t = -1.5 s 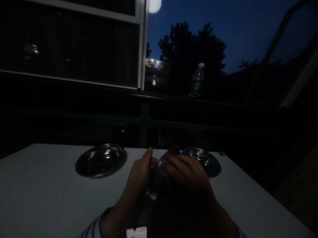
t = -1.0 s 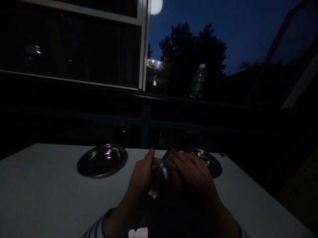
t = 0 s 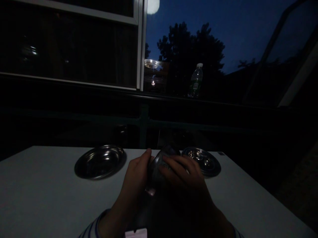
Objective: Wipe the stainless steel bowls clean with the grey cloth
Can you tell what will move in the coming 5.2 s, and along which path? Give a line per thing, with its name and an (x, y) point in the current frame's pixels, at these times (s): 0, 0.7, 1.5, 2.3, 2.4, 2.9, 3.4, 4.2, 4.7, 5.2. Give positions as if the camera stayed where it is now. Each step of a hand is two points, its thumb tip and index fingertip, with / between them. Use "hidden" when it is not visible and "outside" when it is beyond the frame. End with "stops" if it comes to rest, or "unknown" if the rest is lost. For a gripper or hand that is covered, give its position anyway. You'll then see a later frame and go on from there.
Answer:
stainless steel bowl: (162, 169) (160, 166) (161, 163) (165, 168) (166, 167) (169, 166) (164, 164) (166, 171) (163, 166) (161, 162)
grey cloth: (162, 163) (161, 166) (168, 167) (171, 162) (171, 159) (170, 164) (159, 164) (174, 163) (158, 164) (161, 166)
left hand: (153, 149)/(157, 166) (155, 151)/(157, 162) (151, 149)/(154, 159) (160, 156)/(159, 173) (160, 156)/(160, 173) (160, 158)/(162, 172) (152, 152)/(153, 170) (156, 155)/(158, 176) (156, 151)/(162, 159) (150, 151)/(154, 162)
right hand: (165, 182)/(159, 169) (162, 188)/(155, 176) (171, 184)/(163, 172) (170, 174)/(166, 159) (172, 172)/(166, 156) (171, 182)/(166, 174) (164, 179)/(158, 164) (173, 170)/(172, 150) (155, 189)/(151, 170) (160, 187)/(156, 171)

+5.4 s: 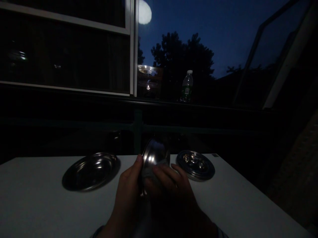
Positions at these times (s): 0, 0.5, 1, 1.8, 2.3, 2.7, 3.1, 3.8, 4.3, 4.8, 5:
stainless steel bowl: (156, 165) (156, 167) (159, 174) (160, 170) (165, 173) (164, 177) (163, 177) (161, 175) (157, 172) (160, 175) (162, 178)
grey cloth: (151, 173) (153, 171) (161, 168) (155, 174) (164, 169) (165, 170) (168, 168) (161, 173) (151, 173) (159, 170) (170, 168)
left hand: (143, 157)/(148, 172) (146, 158)/(145, 183) (143, 161)/(153, 188) (149, 162)/(149, 183) (153, 167)/(154, 188) (152, 164)/(152, 187) (152, 163)/(151, 187) (150, 163)/(149, 187) (142, 157)/(150, 179) (143, 157)/(151, 183) (148, 161)/(154, 191)
right hand: (155, 195)/(148, 180) (157, 192)/(150, 179) (163, 184)/(158, 167) (157, 193)/(149, 177) (165, 182)/(160, 166) (168, 179)/(163, 162) (169, 178)/(164, 161) (161, 185)/(155, 170) (153, 193)/(145, 177) (158, 188)/(153, 170) (174, 172)/(169, 156)

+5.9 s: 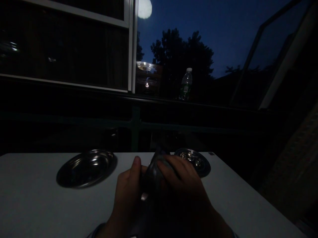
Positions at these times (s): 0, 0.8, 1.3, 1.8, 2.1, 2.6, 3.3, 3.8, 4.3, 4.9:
stainless steel bowl: (156, 173) (155, 173) (156, 177) (152, 173) (146, 169) (151, 167) (152, 169) (155, 170) (157, 176) (158, 177)
grey cloth: (160, 165) (151, 171) (161, 167) (154, 167) (146, 177) (156, 168) (151, 170) (157, 168) (167, 165) (166, 165)
left hand: (142, 156)/(149, 181) (140, 156)/(149, 181) (146, 158)/(149, 183) (148, 158)/(151, 171) (140, 151)/(144, 163) (145, 154)/(149, 165) (143, 155)/(144, 176) (144, 156)/(144, 182) (143, 158)/(149, 184) (142, 158)/(148, 185)
right hand: (162, 178)/(157, 164) (151, 189)/(146, 173) (163, 178)/(158, 163) (156, 183)/(151, 168) (144, 198)/(136, 189) (155, 185)/(150, 171) (153, 188)/(147, 174) (159, 184)/(153, 170) (164, 178)/(158, 165) (161, 180)/(157, 166)

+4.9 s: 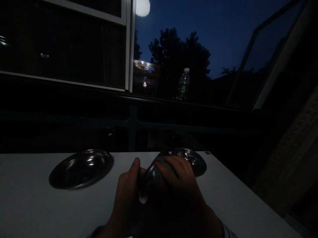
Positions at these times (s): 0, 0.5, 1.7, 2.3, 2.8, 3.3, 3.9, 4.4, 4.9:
stainless steel bowl: (155, 177) (154, 177) (150, 168) (152, 172) (155, 176) stops
grey cloth: (163, 165) (165, 168) (150, 170) (156, 166) (166, 163) (167, 165) (160, 165) (165, 165) (166, 165)
left hand: (140, 158)/(145, 185) (138, 157)/(148, 183) (142, 156)/(145, 172) (144, 158)/(144, 178) (144, 157)/(141, 183) (141, 159)/(144, 185) (139, 158)/(144, 182) (138, 157)/(147, 180) (137, 157)/(148, 181)
right hand: (158, 179)/(154, 165) (166, 172)/(162, 157) (149, 188)/(145, 171) (155, 182)/(150, 166) (162, 178)/(158, 162) (165, 173)/(160, 158) (157, 178)/(153, 165) (165, 171)/(160, 159) (168, 170)/(161, 156)

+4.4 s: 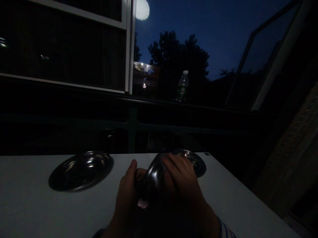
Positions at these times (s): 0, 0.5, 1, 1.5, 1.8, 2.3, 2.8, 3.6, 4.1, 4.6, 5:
stainless steel bowl: (154, 179) (154, 179) (152, 174) (150, 175) (149, 176) (150, 177) (147, 176) (149, 177) (146, 177) (151, 177) (152, 178)
grey cloth: (164, 167) (165, 166) (146, 175) (163, 167) (149, 174) (151, 173) (145, 179) (149, 174) (147, 180) (150, 171) (154, 169)
left hand: (137, 158)/(147, 181) (137, 158)/(147, 182) (135, 158)/(139, 175) unknown
right hand: (165, 172)/(159, 160) (167, 171)/(161, 158) (142, 196)/(136, 183) (165, 174)/(159, 158) (141, 198)/(134, 190) (150, 191)/(142, 180) (139, 205)/(129, 201) (143, 197)/(134, 191) (138, 202)/(133, 193) (149, 191)/(143, 176) (146, 194)/(140, 181)

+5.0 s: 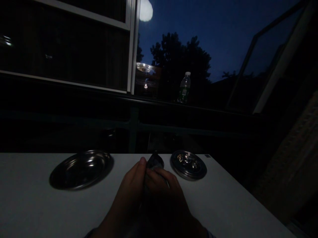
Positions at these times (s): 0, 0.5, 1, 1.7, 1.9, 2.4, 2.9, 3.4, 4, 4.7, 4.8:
stainless steel bowl: (153, 178) (159, 182) (158, 184) (157, 184) (156, 181) (157, 178) (156, 176) (157, 174) (157, 173) (161, 175) (162, 177)
grey cloth: (155, 170) (169, 173) (169, 172) (167, 173) (153, 177) (157, 178) (165, 171) (174, 167) (172, 168) (162, 175) (173, 168)
left hand: (149, 158)/(151, 172) (156, 167)/(154, 184) (152, 163)/(156, 180) (149, 162)/(157, 180) (146, 160)/(157, 171) (143, 162)/(155, 173) (142, 162)/(149, 176) (142, 161)/(144, 177) (145, 159)/(146, 179) (148, 167)/(149, 191) (151, 167)/(151, 193)
right hand: (147, 194)/(140, 182) (172, 167)/(167, 157) (170, 170)/(164, 159) (171, 170)/(164, 159) (153, 192)/(148, 182) (156, 192)/(150, 184) (163, 186)/(156, 175) (177, 171)/(171, 157) (173, 178)/(167, 166) (163, 187)/(156, 178) (177, 174)/(170, 161)

